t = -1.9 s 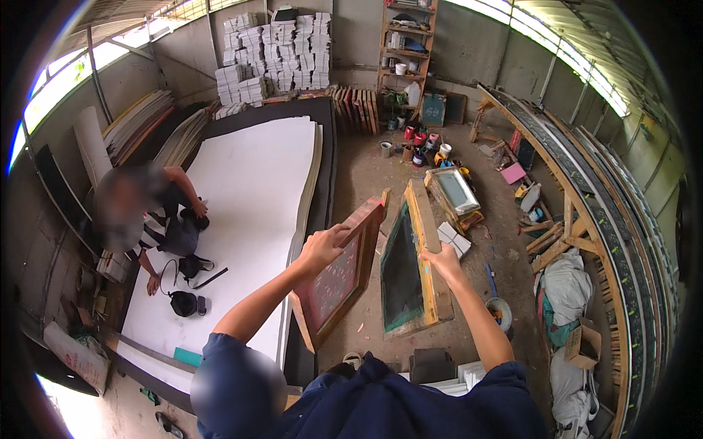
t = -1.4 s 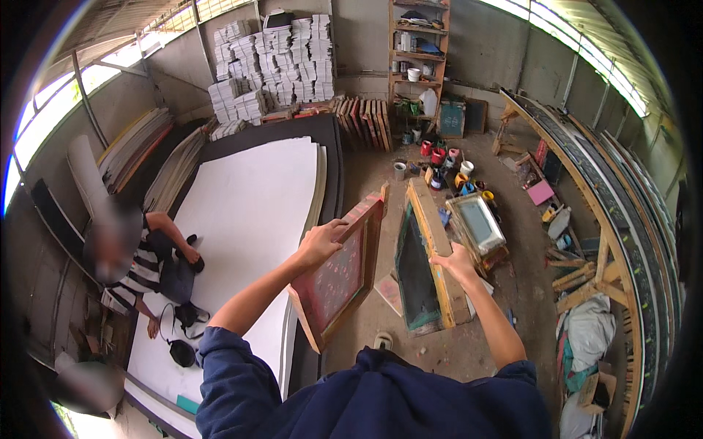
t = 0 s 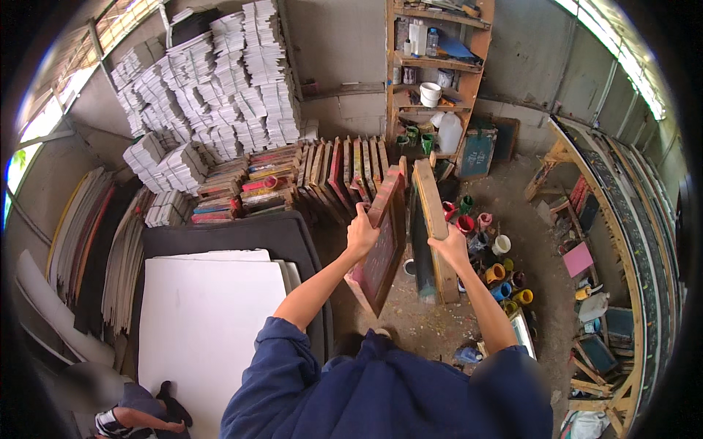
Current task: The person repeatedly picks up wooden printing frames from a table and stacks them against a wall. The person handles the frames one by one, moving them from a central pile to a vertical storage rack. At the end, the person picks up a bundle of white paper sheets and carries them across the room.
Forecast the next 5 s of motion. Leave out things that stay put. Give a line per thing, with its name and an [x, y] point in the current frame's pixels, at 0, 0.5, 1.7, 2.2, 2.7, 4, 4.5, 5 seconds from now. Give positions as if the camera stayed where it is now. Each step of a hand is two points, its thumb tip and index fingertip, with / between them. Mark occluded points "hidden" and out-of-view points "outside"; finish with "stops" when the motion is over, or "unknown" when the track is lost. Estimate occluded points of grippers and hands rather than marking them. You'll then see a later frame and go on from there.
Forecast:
wooden printing frame with speckled maroon screen: [379, 247] [383, 173] [389, 157] [389, 165] [390, 160] hidden hidden hidden
wooden printing frame with dark green screen: [431, 234] [424, 171] [402, 165] [399, 166] [398, 166] hidden hidden hidden
left hand: [378, 228]/[365, 207] [379, 169]/[369, 159] [395, 167]/[389, 162] [394, 175]/[389, 170] [391, 169]/[392, 164] [387, 276]/[390, 276] [410, 363]/[412, 365] [426, 430]/[428, 428]
right hand: [431, 241]/[441, 230] [422, 177]/[432, 168] [403, 177]/[412, 171] [398, 172]/[406, 169] [397, 170]/[404, 168] [323, 363]/[324, 362] [309, 400]/[310, 401] outside

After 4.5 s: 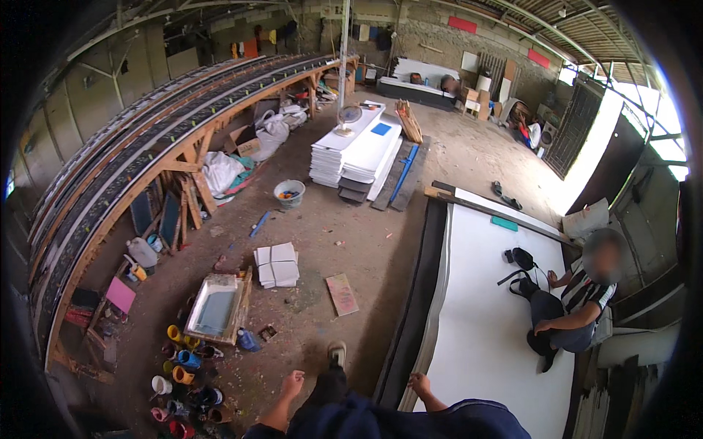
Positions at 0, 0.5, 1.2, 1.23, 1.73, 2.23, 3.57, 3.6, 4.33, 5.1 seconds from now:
wooden printing frame with bright red screen: hidden hidden hidden hidden [417, 112] [417, 112] [411, 107] [411, 107] [423, 111] [432, 92]
orange-edged printing frame with grey screen: [411, 122] [411, 122] [411, 122] [411, 122] [411, 122] [411, 122] [418, 120] [418, 120] [433, 120] [437, 99]
left hand: [303, 377]/[303, 374] [324, 303]/[322, 303] [362, 212]/[360, 212] [360, 212]/[358, 212] [384, 168]/[383, 169] [396, 141]/[395, 142] [410, 111]/[408, 109] [410, 111]/[409, 109] [423, 114]/[419, 113] [431, 94]/[426, 91]
right hand: [413, 377]/[412, 375] [418, 322]/[418, 323] [430, 212]/[430, 215] [430, 207]/[430, 210] [437, 192]/[437, 195] [447, 171]/[447, 174] [414, 116]/[418, 116] [414, 116]/[418, 116] [434, 113]/[435, 116] [438, 93]/[438, 94]

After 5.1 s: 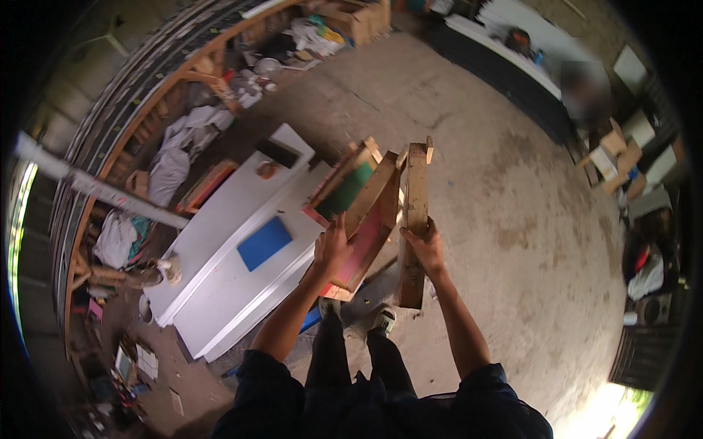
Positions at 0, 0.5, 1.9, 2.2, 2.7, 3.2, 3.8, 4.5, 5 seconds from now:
wooden printing frame with bright red screen: [365, 228] [231, 380] outside outside outside outside outside outside outside
orange-edged printing frame with grey screen: [414, 225] [307, 284] [136, 422] [131, 426] [119, 424] [109, 422] [115, 436] outside outside
left hand: [355, 236]/[341, 212] [217, 341]/[186, 323] outside outside outside outside stops
right hand: [402, 232]/[421, 216] [288, 309]/[293, 270] [137, 428]/[132, 420] [131, 429]/[127, 424] [115, 425]/[114, 420] [107, 425]/[106, 422] [112, 438]/[111, 435] outside outside

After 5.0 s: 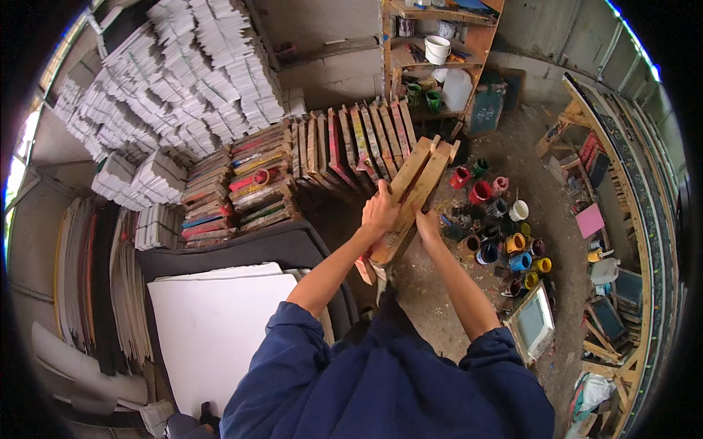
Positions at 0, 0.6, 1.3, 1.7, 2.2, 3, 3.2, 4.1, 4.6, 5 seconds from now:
wooden printing frame with bright red screen: [393, 198] [364, 177] [331, 183] [329, 182] [329, 184] [336, 179] [338, 175] [361, 190] hidden hidden
orange-edged printing frame with grey screen: [415, 203] [379, 183] [343, 191] [343, 191] [348, 190] [351, 188] [352, 185] [375, 225] hidden hidden
left hand: [397, 204]/[385, 190] [359, 190]/[355, 178] [327, 197]/[323, 180] [327, 194]/[323, 182] [327, 194]/[320, 183] [335, 191]/[329, 176] [336, 190]/[327, 175] [440, 315]/[441, 312] [469, 390]/[468, 388] [481, 436]/[481, 431]
right hand: [413, 201]/[424, 201] [373, 195]/[375, 195] [337, 201]/[341, 201] [335, 201]/[339, 201] [346, 193]/[350, 197] [348, 194]/[353, 198] [355, 191]/[360, 197] [450, 405]/[451, 403] outside outside

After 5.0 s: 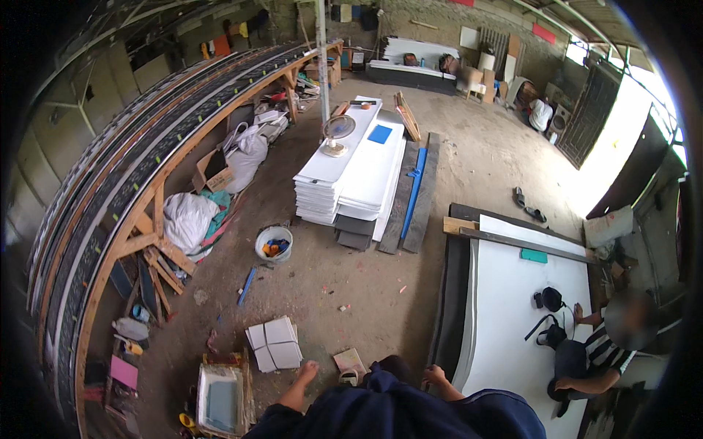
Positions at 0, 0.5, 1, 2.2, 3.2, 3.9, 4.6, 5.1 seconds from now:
pink-stained printing frame with teal screen: hidden hidden hidden [398, 94] [398, 92] [425, 68] [458, 66] [486, 76]
wooden printing frame with bright green screen: [409, 116] [409, 116] [409, 116] [409, 116] [407, 115] [422, 92] [434, 86] [455, 98]
left hand: [319, 364]/[316, 364] [368, 271]/[365, 271] [371, 229]/[367, 233] [399, 121]/[398, 122] [400, 107]/[396, 106] [422, 82]/[419, 81] [444, 78]/[442, 79] [474, 95]/[478, 95]
right hand: [424, 370]/[426, 369] [445, 311]/[445, 312] [453, 211]/[453, 213] [453, 127]/[453, 130] [404, 108]/[407, 108] [426, 86]/[424, 87] [440, 79]/[434, 79] [461, 88]/[455, 91]

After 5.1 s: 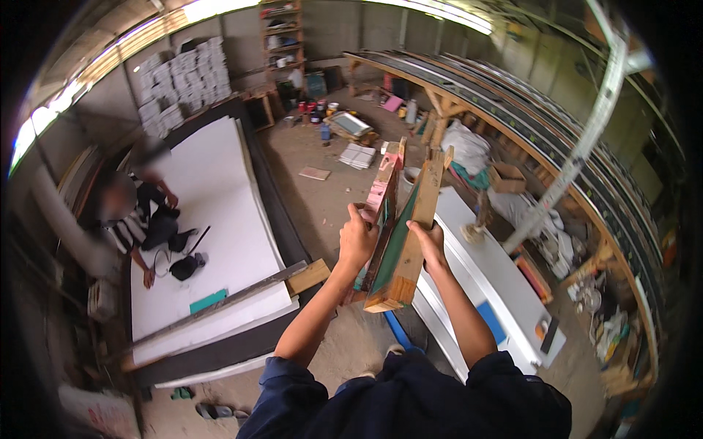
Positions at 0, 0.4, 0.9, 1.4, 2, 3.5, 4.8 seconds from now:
pink-stained printing frame with teal screen: [375, 219] [322, 162] [299, 115] [278, 93] [264, 77] [265, 79] [256, 96]
wooden printing frame with bright green screen: [408, 236] [355, 175] [326, 117] [295, 99] [279, 80] [270, 85] [262, 97]
left hand: [374, 225]/[362, 209] [315, 177]/[301, 170] [293, 138]/[282, 135] [277, 114]/[270, 113] [261, 91]/[256, 90] [265, 91]/[264, 90] [256, 106]/[256, 106]
right hand: [410, 224]/[414, 224] [352, 179]/[355, 177] [324, 125]/[327, 124] [294, 108]/[298, 106] [278, 84]/[281, 84] [269, 93]/[272, 95] [264, 103]/[268, 107]

